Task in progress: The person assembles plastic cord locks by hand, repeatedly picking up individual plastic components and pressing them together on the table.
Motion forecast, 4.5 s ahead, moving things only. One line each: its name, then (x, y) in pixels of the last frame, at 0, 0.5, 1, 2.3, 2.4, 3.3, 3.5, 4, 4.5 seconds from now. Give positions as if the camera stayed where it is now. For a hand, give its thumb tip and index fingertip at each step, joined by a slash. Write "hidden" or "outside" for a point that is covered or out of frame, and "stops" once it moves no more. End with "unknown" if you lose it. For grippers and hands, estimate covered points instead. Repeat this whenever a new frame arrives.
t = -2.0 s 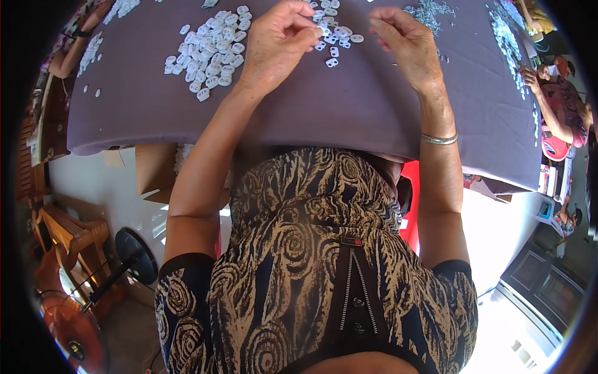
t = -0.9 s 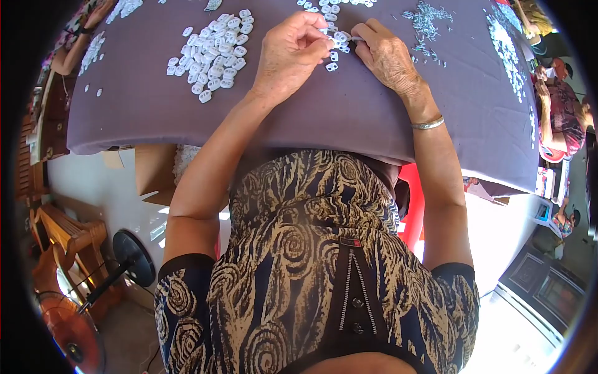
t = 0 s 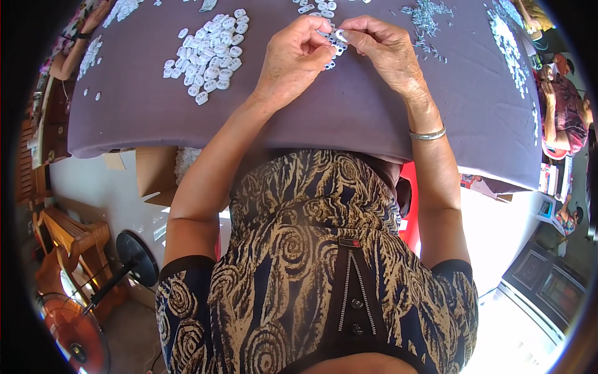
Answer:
white plastic cord lock base: (330, 65) (330, 65) (330, 65) (330, 65) (330, 65) (330, 65) (330, 65) (331, 57) (326, 40)
left hand: (334, 49)/(332, 32) (333, 49)/(332, 29) (333, 43)/(332, 28) (332, 44)/(340, 30) (329, 44)/(338, 29) (218, 18)/(223, 16) (230, 9)/(233, 4) (309, 46)/(313, 37) (321, 50)/(323, 29)
right hand: (349, 33)/(341, 30) (341, 39)/(335, 38) (337, 52)/(338, 34) (321, 59)/(338, 55) (324, 58)/(338, 53) (371, 33)/(376, 37) (339, 61)/(339, 55) (333, 60)/(334, 54) (325, 42)/(327, 43)

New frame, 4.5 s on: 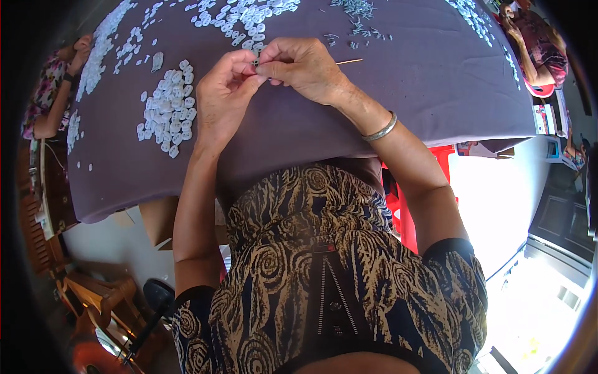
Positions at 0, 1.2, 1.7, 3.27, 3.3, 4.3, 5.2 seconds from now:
left hand: (261, 75)/(255, 55) (255, 67)/(255, 49) (264, 75)/(273, 56) (256, 71)/(258, 47) stops
right hand: (260, 67)/(264, 67) (270, 56)/(269, 55) (353, 31)/(354, 27) (265, 58)/(265, 58) (265, 59)/(265, 58) (267, 63)/(265, 67) (267, 61)/(266, 64)

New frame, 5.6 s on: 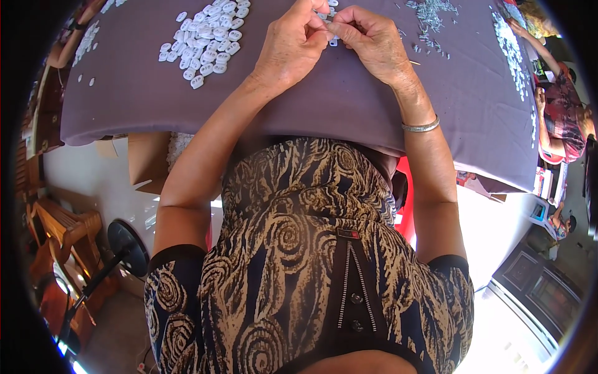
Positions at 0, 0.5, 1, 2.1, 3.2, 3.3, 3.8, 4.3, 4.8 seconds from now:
white plastic cord lock base: (331, 35) (327, 28) (321, 21) (314, 19) (318, 24) (318, 24) (330, 40) (333, 45) (334, 44)
white oval cord lock cap: hidden hidden hidden (343, 18) (363, 31) (362, 31) (347, 27) (341, 32) (340, 36)
left hand: (319, 28)/(327, 12) (318, 25)/(324, 5) (320, 22)/(325, 2) (307, 18)/outside (313, 22)/(318, 6) (314, 23)/(319, 7) (326, 36)/(326, 7) (330, 41)/(331, 9) (330, 41)/(332, 11)
right hand: (333, 24)/(335, 28) (338, 30)/(334, 30) (334, 24)/(327, 23) (341, 22)/(343, 16) (364, 34)/(367, 22) (361, 34)/(366, 22) (353, 21)/(347, 18) (352, 31)/(346, 28) (344, 31)/(334, 24)

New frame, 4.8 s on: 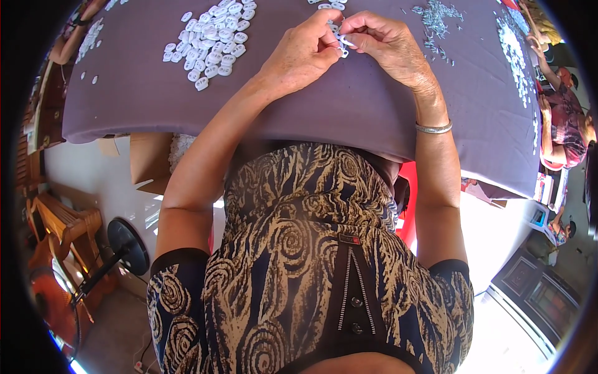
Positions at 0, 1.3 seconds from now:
white plastic cord lock base: (340, 50) (341, 35)
right hand: (350, 37)/(341, 29) (340, 46)/(336, 27)

